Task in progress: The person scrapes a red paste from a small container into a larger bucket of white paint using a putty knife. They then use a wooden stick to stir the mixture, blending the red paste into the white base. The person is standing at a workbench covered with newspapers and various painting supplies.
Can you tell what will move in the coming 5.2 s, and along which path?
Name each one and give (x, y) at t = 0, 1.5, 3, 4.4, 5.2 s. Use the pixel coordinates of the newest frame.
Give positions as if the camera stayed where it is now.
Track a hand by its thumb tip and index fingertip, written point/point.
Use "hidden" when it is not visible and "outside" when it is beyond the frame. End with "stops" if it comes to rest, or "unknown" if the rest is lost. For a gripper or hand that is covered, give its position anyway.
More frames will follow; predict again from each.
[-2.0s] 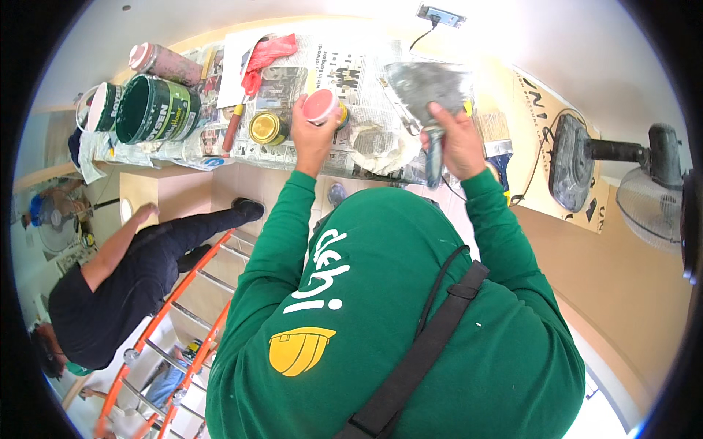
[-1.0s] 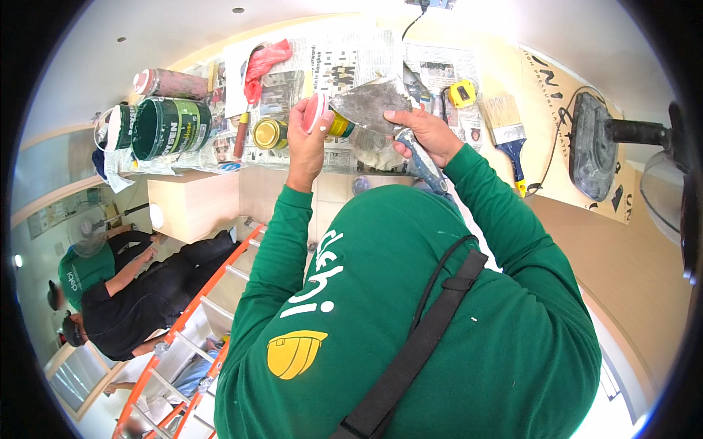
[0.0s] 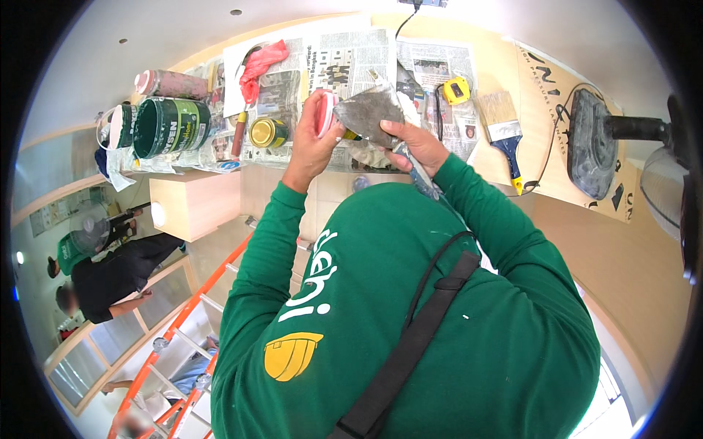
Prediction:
wide metal putty knife with blue-grey handle: (381, 123) (379, 122) (357, 113) (371, 119) (376, 121)
round plastic lid coated with red paste: (324, 114) (316, 126) (310, 122) (312, 120) (311, 116)
small yellow can of red paste: (347, 131) (337, 139) (328, 132) (323, 126) (325, 122)
left hand: (341, 125)/(324, 94) (329, 135)/(320, 105) (324, 130)/(312, 102) (333, 125)/(314, 94) (320, 120)/(317, 98)
right hand: (383, 124)/(376, 135) (374, 124)/(369, 133) (356, 124)/(362, 124) (369, 115)/(361, 130) (374, 114)/(367, 126)

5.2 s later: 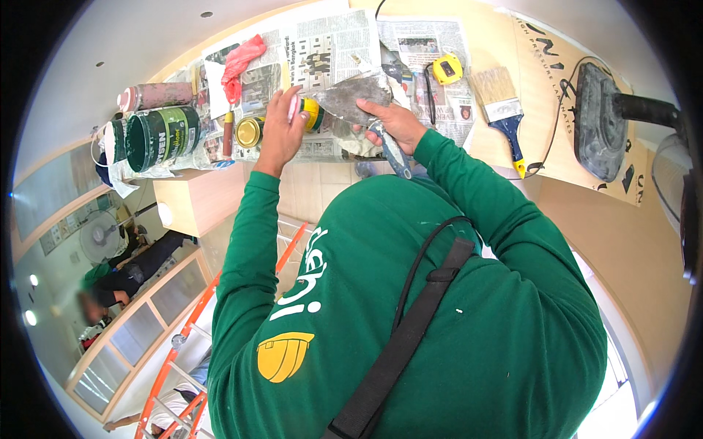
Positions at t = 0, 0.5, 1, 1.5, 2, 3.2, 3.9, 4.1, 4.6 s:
wide metal putty knife with blue-grey handle: (364, 108) (347, 114) (340, 109) (349, 122) (335, 101) (366, 55) (373, 58) stops
round plastic lid coated with red paste: (294, 110) (290, 113) (291, 120) (295, 124) (298, 123) (301, 115) stops
small yellow can of red paste: (310, 114) (306, 125) (306, 127) (309, 130) (313, 126) (313, 119) stops
left hand: (304, 113)/(298, 90) (301, 119)/(289, 94) (301, 125)/(290, 99) (306, 129)/(294, 102) (312, 126)/(298, 102) (323, 117)/(307, 95) (312, 111)/(306, 96) (305, 110)/(304, 96) (313, 114)/(302, 94)
right hand: (359, 102)/(354, 114) (343, 110)/(340, 125) (330, 112)/(332, 124) (343, 120)/(340, 133) (336, 111)/(348, 113) (352, 85)/(350, 54) (317, 129)/(314, 106) stops

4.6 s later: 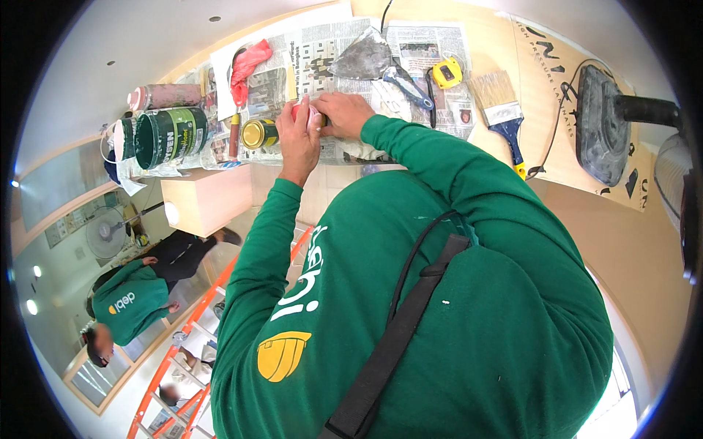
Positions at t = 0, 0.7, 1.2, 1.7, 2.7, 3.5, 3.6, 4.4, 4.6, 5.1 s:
left hand: (316, 117)/(306, 98) (321, 121)/(311, 99) (315, 114)/(311, 100) (318, 114)/(297, 102) (301, 110)/(299, 102) (323, 126)/(316, 101) (322, 125)/(315, 100) (292, 115)/(307, 97) (291, 113)/(309, 96) (299, 114)/(311, 96)
right hand: (320, 132)/(319, 111) (320, 132)/(318, 110) (318, 133)/(318, 110) (319, 133)/(315, 109) (314, 134)/(313, 111) (326, 130)/(320, 106) (328, 129)/(321, 105) (337, 131)/(327, 102) stops

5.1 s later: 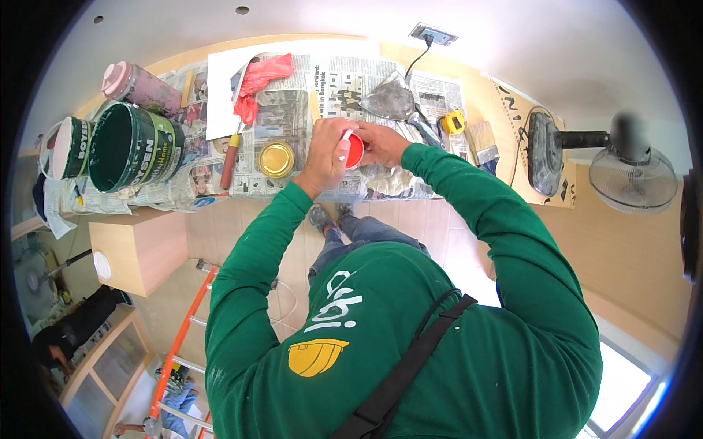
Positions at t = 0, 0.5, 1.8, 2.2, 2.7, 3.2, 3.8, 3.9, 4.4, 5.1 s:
round plastic lid coated with red paste: (345, 145) (324, 128) (87, 155) (87, 154) (91, 152) (80, 153) stops
small yellow can of red paste: (351, 151) (345, 149) (335, 140) stops
flat wooden stirring stick: (187, 89) (187, 89) (185, 87) (171, 105) (170, 117) (162, 115) (182, 120) (184, 119) (186, 114) (161, 117)
left hand: (349, 141)/(354, 125) (309, 118)/(325, 108) (67, 160)/(85, 129) (68, 160)/(84, 129) (71, 155)/(89, 126) (62, 160)/(77, 132) stops
right hand: (354, 165)/(343, 136) (358, 162)/(343, 133) (127, 96)/(136, 91) (122, 111)/(133, 116) (125, 116)/(137, 120) (117, 113)/(127, 117) (147, 132)/(135, 126) (150, 131)/(140, 124) (148, 124)/(145, 115) (123, 113)/(132, 121)

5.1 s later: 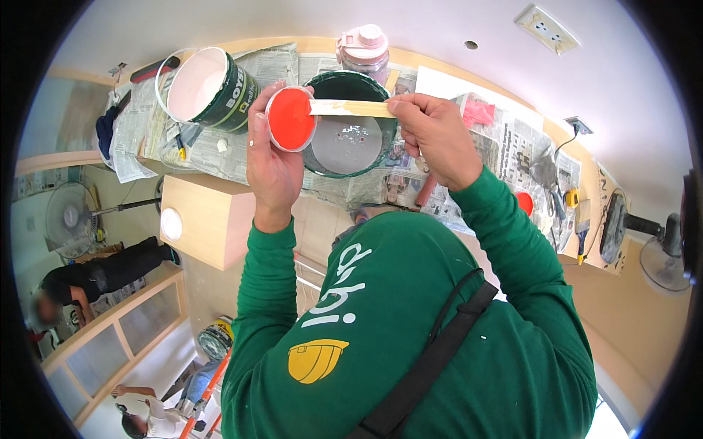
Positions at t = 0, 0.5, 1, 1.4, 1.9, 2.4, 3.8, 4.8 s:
round plastic lid coated with red paste: (291, 119) (307, 122) (269, 114) (281, 116) (282, 118) (287, 121) (279, 116) (277, 118)
flat wooden stirring stick: (357, 108) (353, 102) (371, 107) (376, 121) (377, 118) (383, 111) (347, 114) (379, 121)
left hand: (252, 114)/(280, 82) (265, 109)/(298, 86) (232, 104)/(263, 79) (244, 106)/(275, 81) (243, 109)/(274, 84) (248, 109)/(281, 85) (241, 111)/(269, 84) (241, 114)/(268, 86)
right hand: (395, 103)/(385, 112) (390, 94)/(380, 98) (409, 111)/(403, 100) (411, 130)/(404, 118) (414, 130)/(408, 116) (423, 111)/(414, 109) (387, 113)/(377, 118) (416, 133)/(409, 122)

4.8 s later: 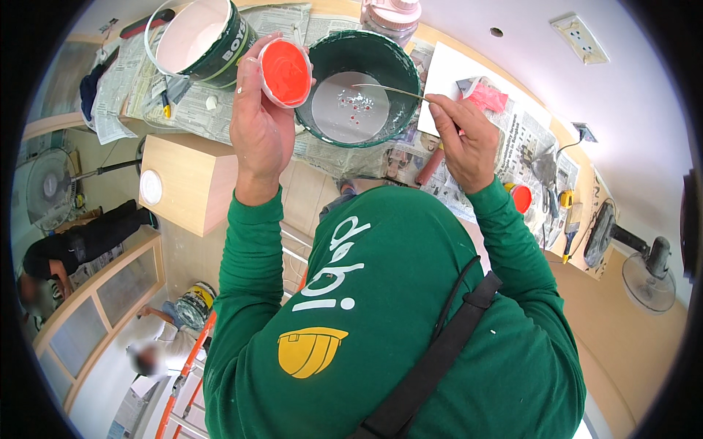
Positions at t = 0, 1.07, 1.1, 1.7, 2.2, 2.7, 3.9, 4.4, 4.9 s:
round plastic lid coated with red paste: (285, 74) (304, 81) (305, 81) (313, 75) (278, 82) (287, 81) (300, 83) (310, 89) (317, 99)
flat wooden stirring stick: (398, 91) (379, 92) (378, 93) (352, 99) (396, 79) (395, 92) (379, 86) (377, 84) (377, 79)
left hand: (243, 64)/(278, 37) (258, 62)/(302, 38) (259, 62)/(304, 39) (269, 59)/(306, 34) (235, 72)/(268, 44) (242, 71)/(278, 42) (253, 67)/(294, 42) (262, 71)/(308, 46) (271, 69)/(325, 53)
right hand: (436, 110)/(430, 97) (418, 92)/(408, 95) (417, 93)/(406, 96) (388, 102)/(381, 111) (440, 100)/(431, 89) (430, 115)/(427, 100) (429, 93)/(412, 101) (420, 90)/(403, 95) (419, 81)/(407, 83)

